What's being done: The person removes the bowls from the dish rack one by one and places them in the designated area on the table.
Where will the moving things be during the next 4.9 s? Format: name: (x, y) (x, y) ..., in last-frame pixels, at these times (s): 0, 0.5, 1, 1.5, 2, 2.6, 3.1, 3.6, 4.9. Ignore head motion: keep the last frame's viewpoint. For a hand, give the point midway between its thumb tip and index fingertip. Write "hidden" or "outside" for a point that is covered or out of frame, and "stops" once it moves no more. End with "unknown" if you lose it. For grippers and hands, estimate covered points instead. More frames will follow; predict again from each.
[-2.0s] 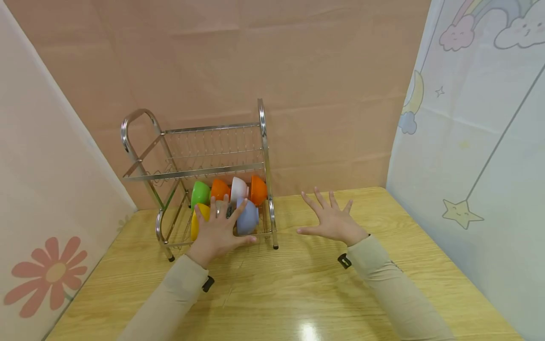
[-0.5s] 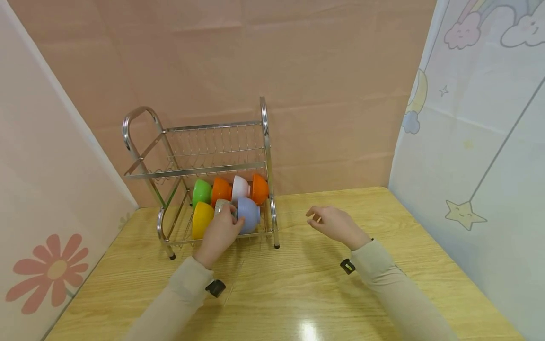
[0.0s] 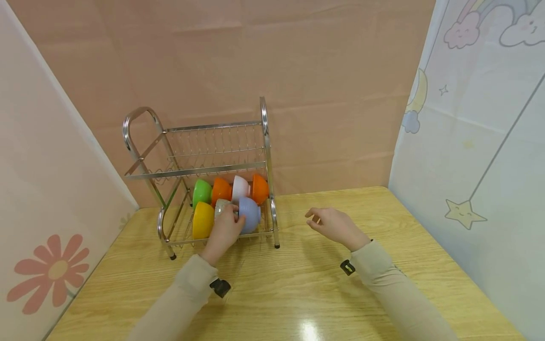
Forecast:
light blue plastic bowl: (250, 215) (250, 215) (250, 215) (251, 214) (249, 207) (261, 211) (272, 209) (283, 216) (289, 234)
left hand: (245, 215) (245, 211) (248, 211) (248, 208) (245, 201) (262, 221) (275, 231) (281, 240) (284, 257)
right hand: (311, 223) (312, 223) (311, 224) (313, 225) (311, 225) (311, 225) (312, 225) (312, 226) (311, 212)

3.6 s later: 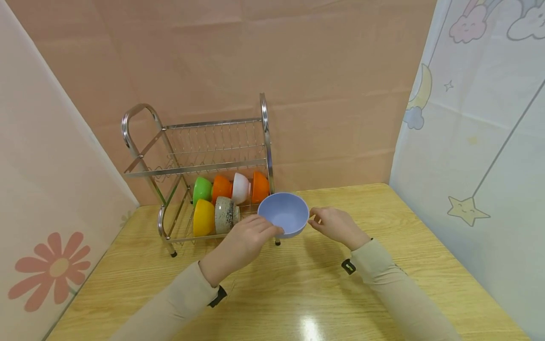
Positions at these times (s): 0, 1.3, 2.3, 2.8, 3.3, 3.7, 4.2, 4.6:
light blue plastic bowl: (284, 214) (290, 232) stops
left hand: (281, 239) (285, 255) stops
right hand: (313, 224) (312, 210) (294, 251) (296, 255) (297, 255) (299, 255) stops

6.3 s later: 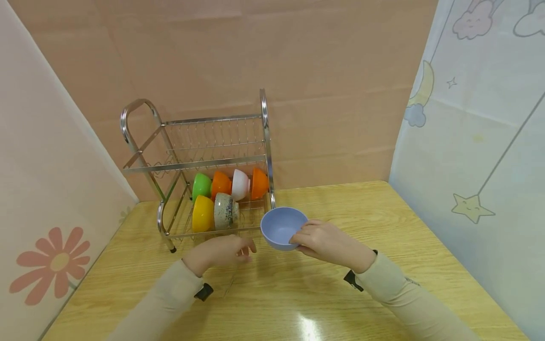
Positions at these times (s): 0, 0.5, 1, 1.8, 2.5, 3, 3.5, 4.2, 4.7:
light blue plastic bowl: (284, 228) (284, 228) (289, 227) (302, 185) (306, 191) stops
left hand: (255, 260) (256, 264) (257, 265) (259, 266) (261, 267) (261, 267) (262, 268) stops
right hand: (299, 253) (298, 252) (304, 249) (310, 192) (309, 201) (309, 204) (309, 208) (307, 203) (305, 200)

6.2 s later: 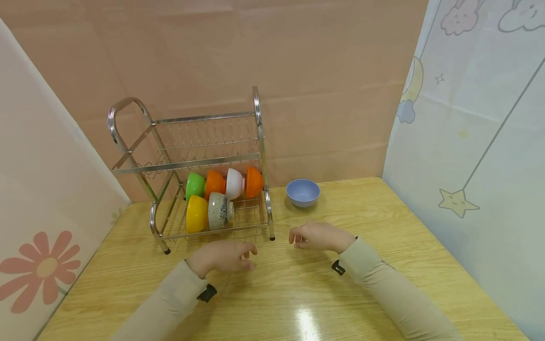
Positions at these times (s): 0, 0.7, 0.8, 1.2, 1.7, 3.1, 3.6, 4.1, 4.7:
gray patterned ceramic bowl: (220, 211) (220, 211) (220, 211) (221, 210) (221, 209) (220, 210) (220, 211) (223, 208) (251, 209)
left hand: (258, 264) (216, 201) (213, 202) (213, 203) (216, 208) (217, 207) (218, 205) (220, 201) (250, 219)

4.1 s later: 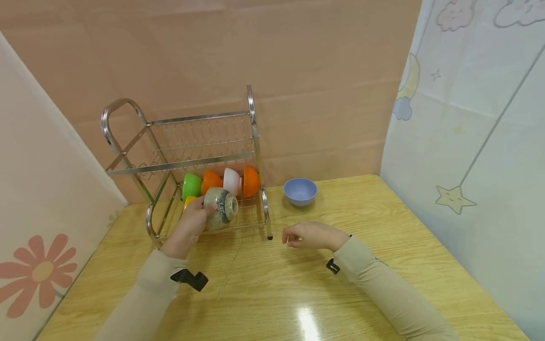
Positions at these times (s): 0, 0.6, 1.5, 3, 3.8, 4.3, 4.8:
gray patterned ceramic bowl: (220, 208) (248, 209) (273, 230) (267, 229) stops
left hand: (217, 202) (246, 219) (271, 254) (267, 251) stops
right hand: (291, 247) (290, 248) (297, 245) (280, 219) (276, 250) (280, 250) (283, 246)

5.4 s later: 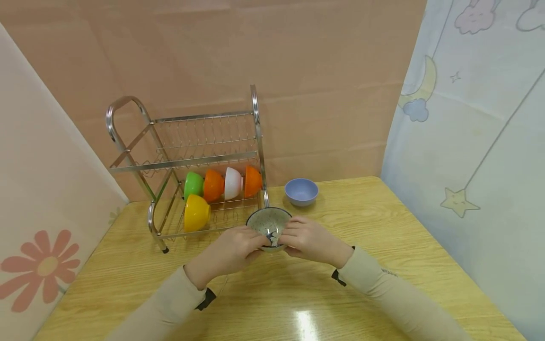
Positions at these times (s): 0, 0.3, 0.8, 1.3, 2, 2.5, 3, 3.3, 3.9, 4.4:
gray patterned ceramic bowl: (270, 228) (273, 229) (274, 226) (274, 226) (280, 220) (294, 197) (299, 182) (299, 179) (303, 182) (303, 185)
left hand: (270, 254) (261, 237) (249, 250) (251, 264) stops
right hand: (286, 248) (288, 247) (290, 245) (290, 244) (297, 240) (307, 217) (309, 199) (307, 193) (307, 195) (307, 198)

